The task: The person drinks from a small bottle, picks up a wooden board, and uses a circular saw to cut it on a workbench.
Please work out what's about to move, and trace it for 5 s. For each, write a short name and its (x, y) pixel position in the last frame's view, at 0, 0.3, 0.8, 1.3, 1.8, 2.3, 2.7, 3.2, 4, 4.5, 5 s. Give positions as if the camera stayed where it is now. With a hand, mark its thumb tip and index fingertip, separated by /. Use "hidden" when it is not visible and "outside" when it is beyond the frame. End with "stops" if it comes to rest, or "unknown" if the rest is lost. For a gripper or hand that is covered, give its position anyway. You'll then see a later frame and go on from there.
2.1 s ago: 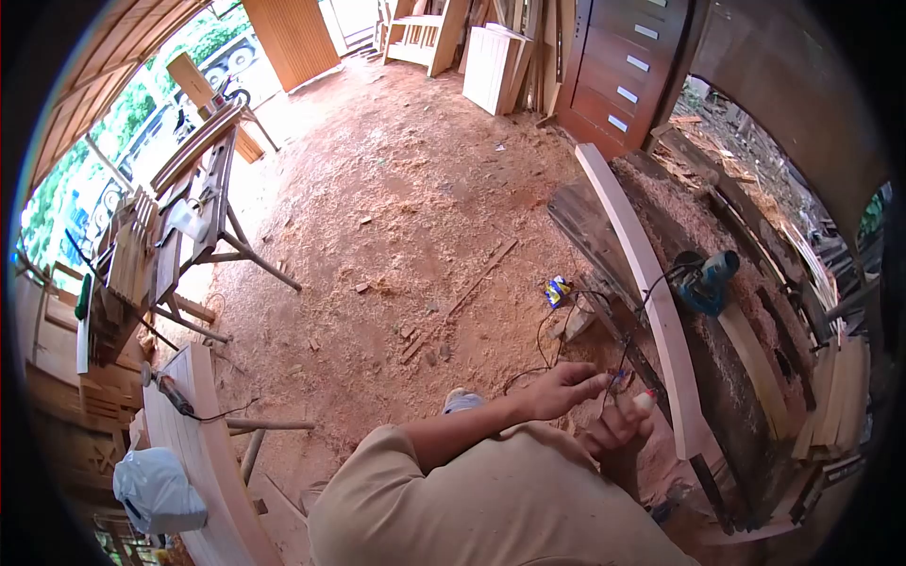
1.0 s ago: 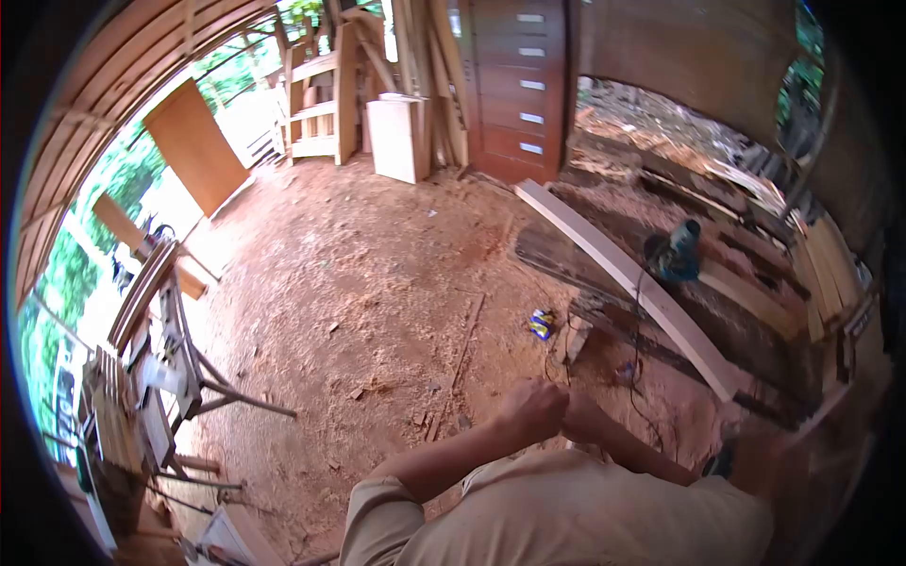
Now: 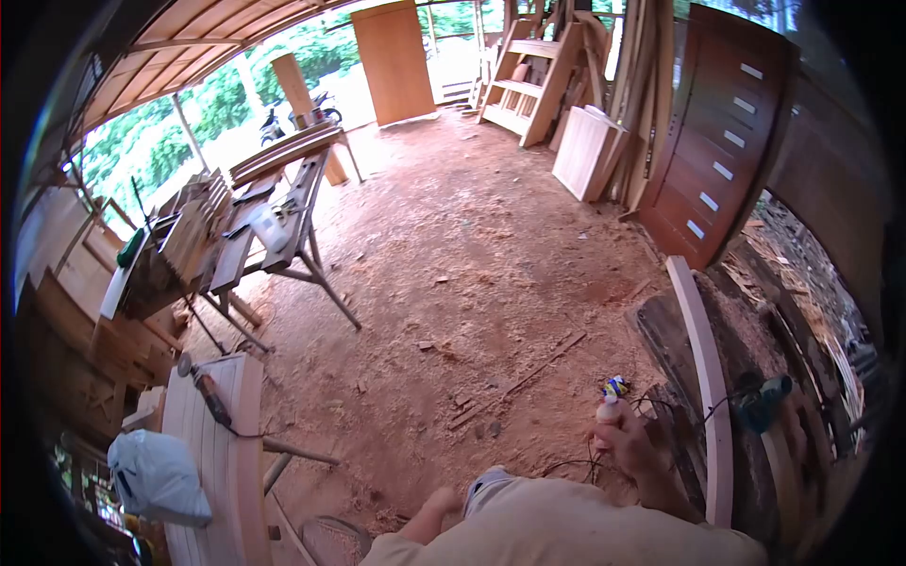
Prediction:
small white drink bottle: (609, 415) (567, 441) (577, 446) (585, 445) (583, 440) (590, 439) (613, 441) (612, 428) (581, 408) (581, 414) (587, 422)
left hand: (465, 502)/(457, 498) (544, 429)/(541, 431) (571, 441)/(562, 439) (578, 439)/(568, 439) (572, 430)/(565, 438) (583, 431)/(574, 437) (611, 435)/(610, 431) (602, 424)/(604, 417) (569, 398)/(568, 398) (566, 411)/(572, 409) (579, 414)/(586, 411)
right hand: (595, 428)/(597, 414) (557, 453)/(560, 435) (568, 450)/(568, 432) (576, 447)/(577, 430) (569, 452)/(573, 431) (585, 443)/(590, 428) (606, 448)/(597, 437) (607, 429)/(597, 434) (572, 417)/(570, 402) (562, 423)/(569, 404) (567, 432)/(569, 411)

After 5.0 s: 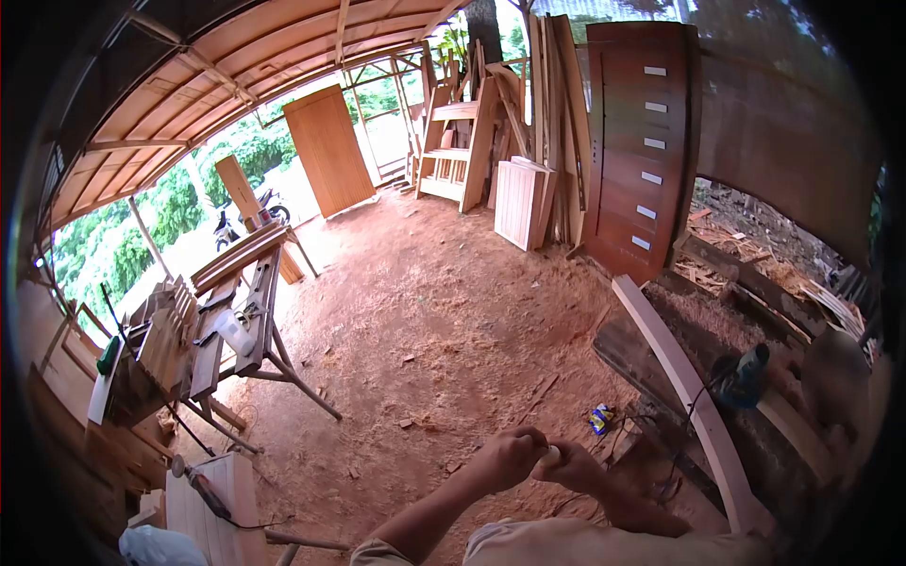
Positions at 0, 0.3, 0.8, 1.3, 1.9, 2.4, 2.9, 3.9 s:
small white drink bottle: (549, 457) (544, 452) (534, 457) (528, 459) (528, 461) (528, 461) (514, 487) (505, 432)
left hand: (536, 452)/(542, 447) (537, 447)/(539, 447) (529, 454)/(530, 451) (529, 450)/(525, 450) (525, 449)/(522, 448) (525, 436)/(527, 436) (519, 464)/(523, 464) (492, 419)/(494, 415)
right hand: (534, 470)/(533, 452) (531, 465)/(528, 445) (527, 469)/(515, 451) (523, 469)/(513, 454) (517, 475)/(514, 458) (524, 477)/(517, 457) (523, 505)/(504, 492) (499, 448)/(492, 423)

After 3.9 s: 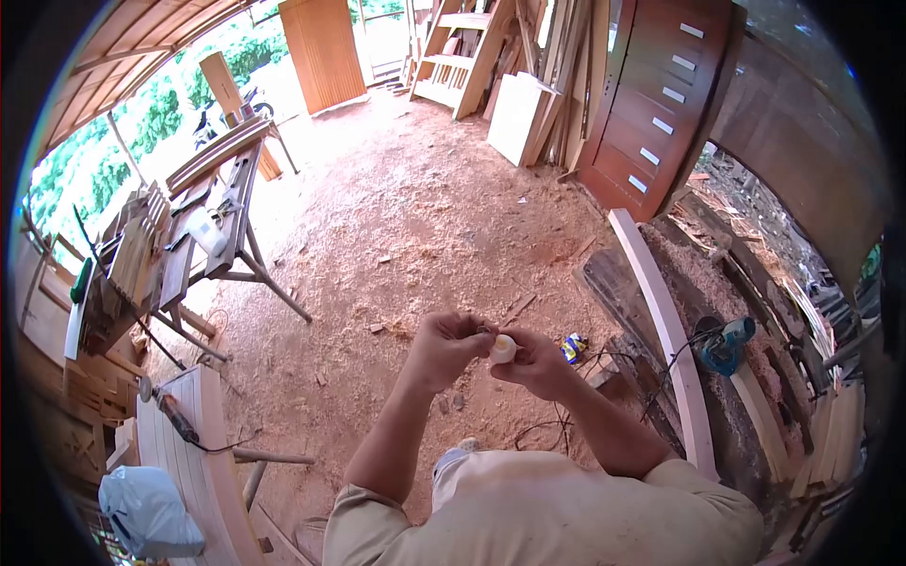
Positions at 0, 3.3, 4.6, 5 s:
small white drink bottle: (503, 350) hidden (548, 332) (560, 376)

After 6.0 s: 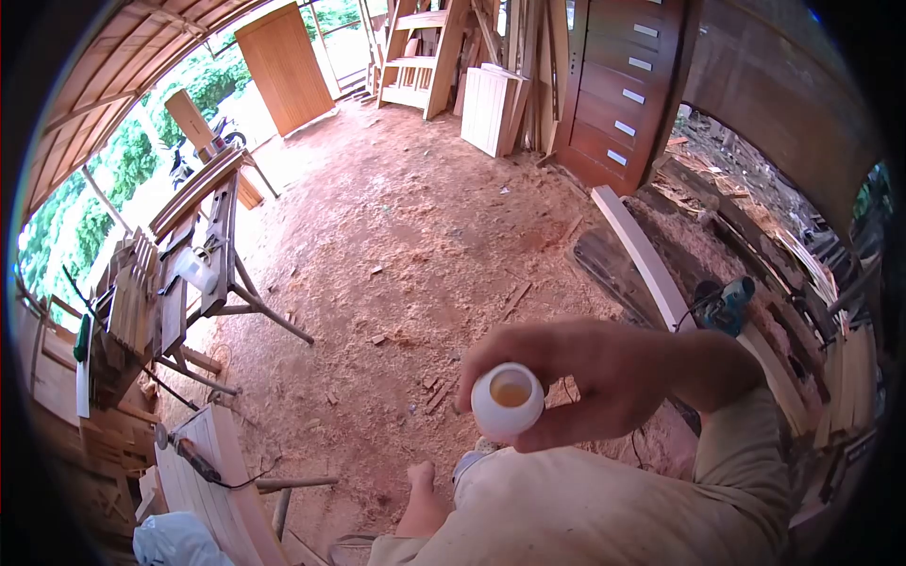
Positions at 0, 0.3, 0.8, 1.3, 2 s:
small white drink bottle: (507, 402) (519, 426) (512, 420) (521, 410) (515, 526)
right hand: (523, 438)/(480, 378) (534, 455)/(486, 411) (526, 444)/(476, 406) (530, 439)/(485, 409) (525, 529)/(469, 499)

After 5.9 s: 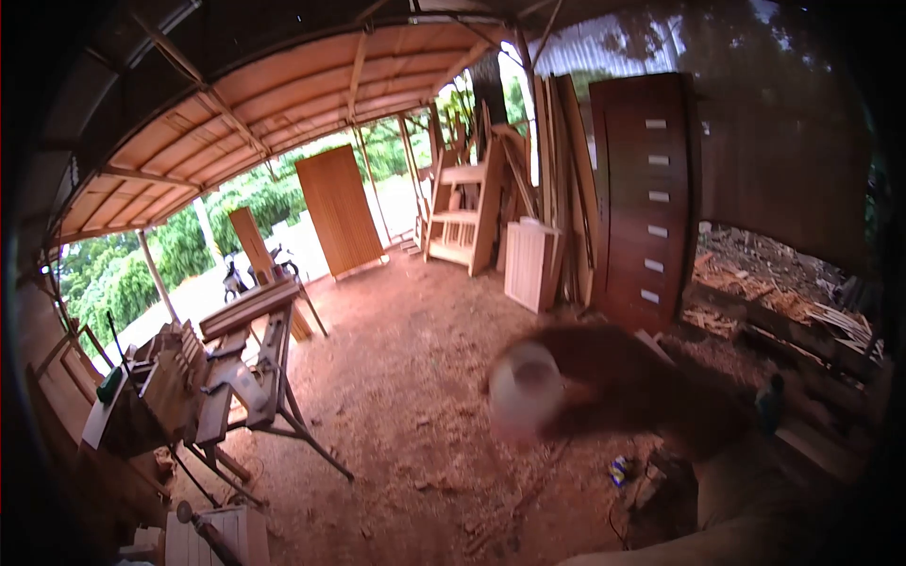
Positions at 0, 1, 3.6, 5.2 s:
small white drink bottle: (524, 393) (493, 393) hidden (598, 538)
right hand: (530, 402)/(497, 351) (502, 402)/(487, 370) unknown

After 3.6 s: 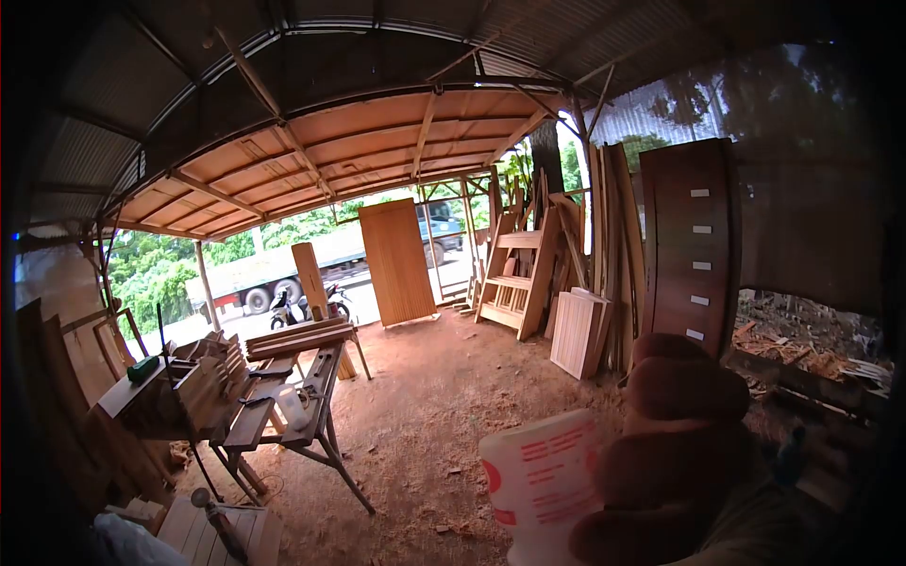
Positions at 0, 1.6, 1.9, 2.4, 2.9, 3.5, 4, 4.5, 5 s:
small white drink bottle: hidden outside outside (272, 548) hidden hidden hidden hidden hidden
teal circular saw: (787, 456) (787, 456) (787, 456) (787, 456) (787, 456) (787, 456) (787, 456) (783, 456) (822, 474)

